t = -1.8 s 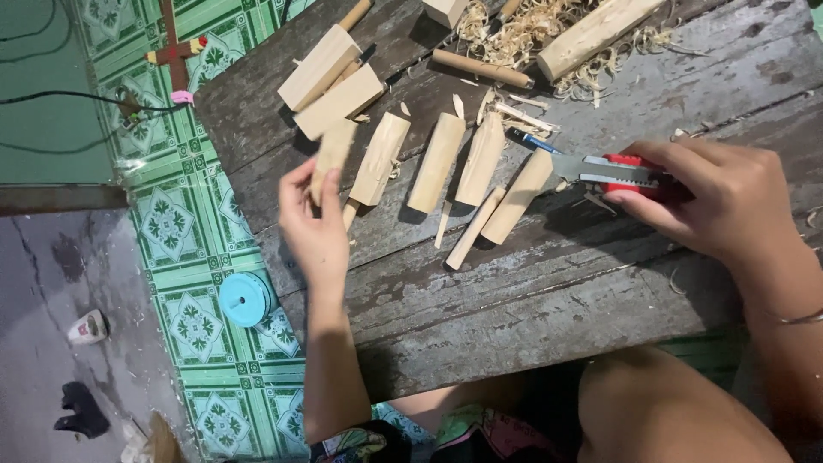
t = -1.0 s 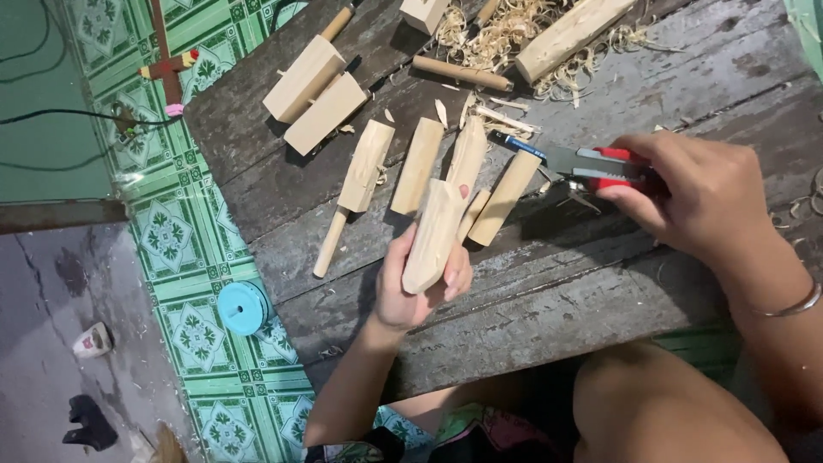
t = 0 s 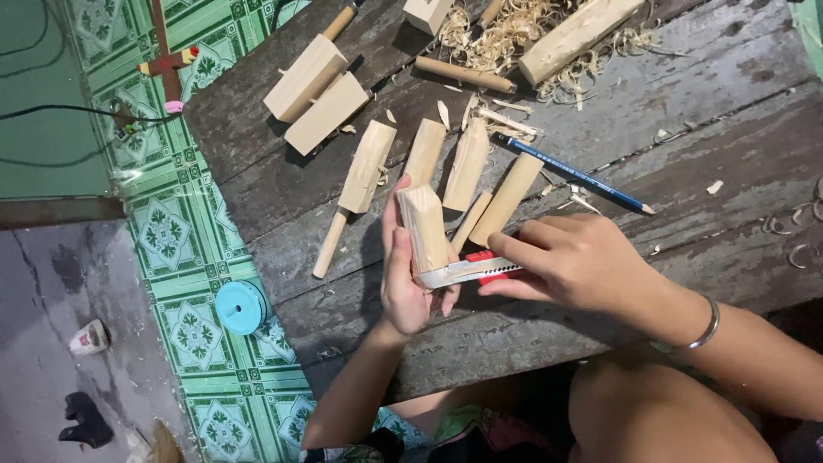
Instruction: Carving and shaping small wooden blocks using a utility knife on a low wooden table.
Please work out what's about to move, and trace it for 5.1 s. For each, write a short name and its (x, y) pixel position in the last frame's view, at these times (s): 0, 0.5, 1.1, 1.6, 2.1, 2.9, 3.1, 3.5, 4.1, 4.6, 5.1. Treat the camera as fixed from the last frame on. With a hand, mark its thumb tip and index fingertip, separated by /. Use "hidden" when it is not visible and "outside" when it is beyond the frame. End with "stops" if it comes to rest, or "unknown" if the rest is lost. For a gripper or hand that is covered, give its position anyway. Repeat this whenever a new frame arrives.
pale tapered wooden block: (426, 233) (453, 259) (423, 239) (437, 249) (431, 239) (432, 243) (454, 263) (434, 248) stops
red utility knife: (486, 266) (514, 212) (484, 279) (493, 252) (481, 281) (482, 283) (504, 236) (488, 288) (518, 226) (508, 264) (487, 294)
left hand: (399, 229)/(407, 177) (426, 255)/(440, 200) (388, 239)/(398, 180) (404, 249)/(417, 190) (400, 237)/(411, 182) (412, 251)/(422, 194) (421, 256)/(438, 201) (400, 244)/(416, 181) (422, 264)/(423, 204) (398, 226)/(455, 221) (400, 240)/(444, 189)
right hand: (481, 291)/(497, 245) (511, 238)/(535, 202) (482, 299)/(490, 257) (490, 278)/(504, 233) (482, 305)/(488, 259) (484, 305)/(492, 263) (509, 268)/(522, 226) (486, 312)/(500, 269) (517, 258)/(532, 221) (506, 291)/(516, 239) (489, 313)/(493, 269)

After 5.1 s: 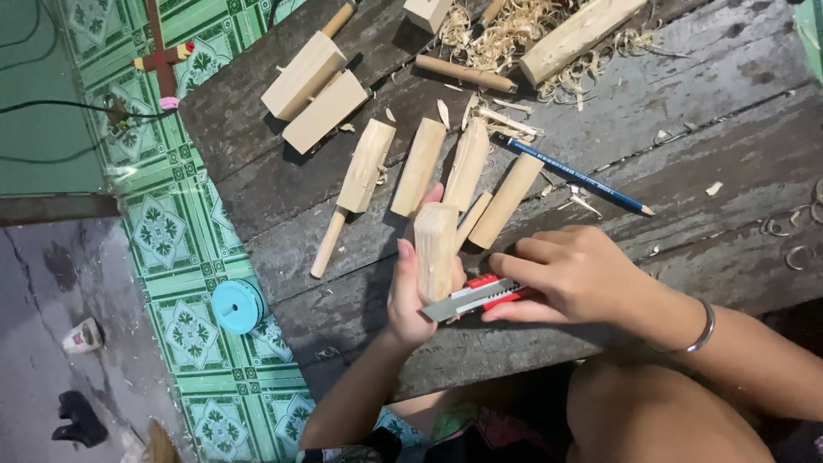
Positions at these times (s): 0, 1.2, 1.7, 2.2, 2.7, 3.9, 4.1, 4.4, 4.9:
pale tapered wooden block: (435, 252) (445, 264) (447, 269) (446, 263) (448, 266) (444, 256) (449, 257) (486, 288) (451, 257)
red utility knife: (486, 295) (496, 262) (496, 261) (494, 251) (496, 252) (496, 289) (503, 277) (553, 218) (500, 296)
left hand: (399, 240)/(443, 189) (413, 251)/(446, 199) (415, 255)/(451, 200) (414, 251)/(449, 195) (415, 251)/(455, 196) (410, 250)/(427, 189) (420, 261)/(437, 202) (451, 281)/(471, 226) (416, 247)/(441, 183)
right hand: (488, 314)/(492, 270) (494, 288)/(512, 241) (492, 289)/(514, 240) (490, 278)/(516, 231) (492, 276)/(522, 228) (492, 313)/(526, 270) (496, 306)/(532, 262) (538, 253)/(584, 232) (492, 320)/(525, 279)

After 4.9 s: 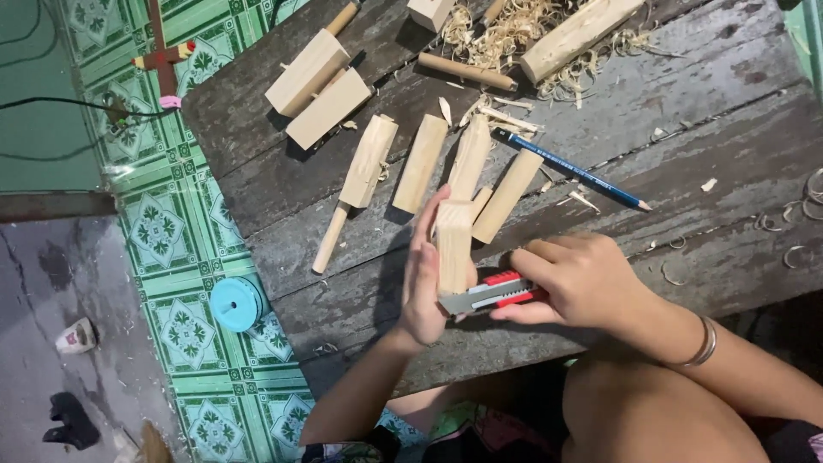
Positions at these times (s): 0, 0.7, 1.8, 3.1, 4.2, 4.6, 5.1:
pale tapered wooden block: (454, 251) (453, 249) (469, 269) (465, 271) (469, 256) stops
red utility knife: (502, 291) (504, 294) (517, 262) (518, 258) (517, 273) stops
left hand: (420, 240)/(444, 178) (409, 233)/(487, 227) (439, 257)/(475, 205) (430, 245)/(494, 220) (499, 296)/(476, 219) (507, 285)/(491, 214) (508, 283)/(486, 222)
right hand: (493, 315)/(525, 275) (496, 316)/(528, 275) (505, 293)/(544, 252) (508, 283)/(548, 250) (509, 297)/(545, 258) (517, 290)/(540, 251) (509, 301)/(540, 256)

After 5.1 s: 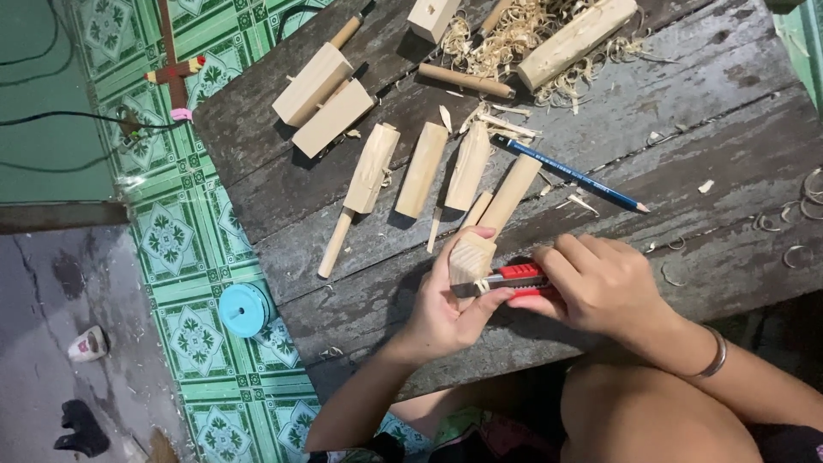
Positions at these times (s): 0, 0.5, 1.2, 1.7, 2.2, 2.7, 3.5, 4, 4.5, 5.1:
pale tapered wooden block: (469, 265) (463, 272) (467, 265) (469, 265) (466, 274) (463, 272) (457, 272) (458, 275) (449, 281) (468, 262)
red utility knife: (514, 280) (513, 277) (517, 281) (515, 282) (518, 280) (517, 286) (516, 281) (511, 283) (532, 268) (521, 278)
left hand: (508, 286)/(487, 226) (502, 283)/(484, 238) (507, 292)/(480, 227) (512, 295)/(489, 219) (507, 285)/(488, 241) (514, 290)/(478, 230) (510, 292)/(464, 223) (504, 295)/(469, 254) (507, 313)/(452, 241) (509, 295)/(475, 205)
right hand: (511, 304)/(541, 260) (508, 299)/(535, 263) (515, 301)/(540, 262) (518, 301)/(540, 266) (518, 299)/(540, 265) (516, 304)/(540, 268) (516, 303)/(532, 273) (513, 305)/(531, 274) (530, 288)/(542, 262) (520, 301)/(552, 258)

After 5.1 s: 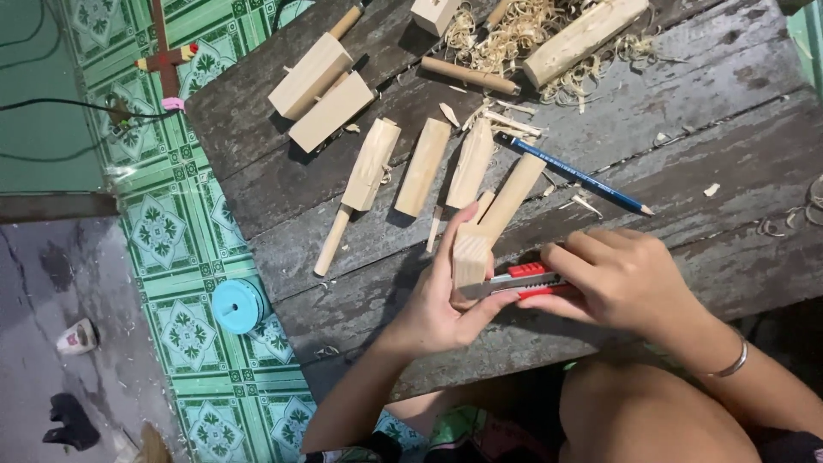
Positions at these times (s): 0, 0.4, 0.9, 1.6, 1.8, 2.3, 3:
left hand: (511, 299)/(477, 205) (510, 296)/(478, 230) (502, 288)/(478, 231) (510, 292)/(487, 226) (513, 288)/(488, 213) (514, 300)/(483, 243) (519, 314)/(492, 242)

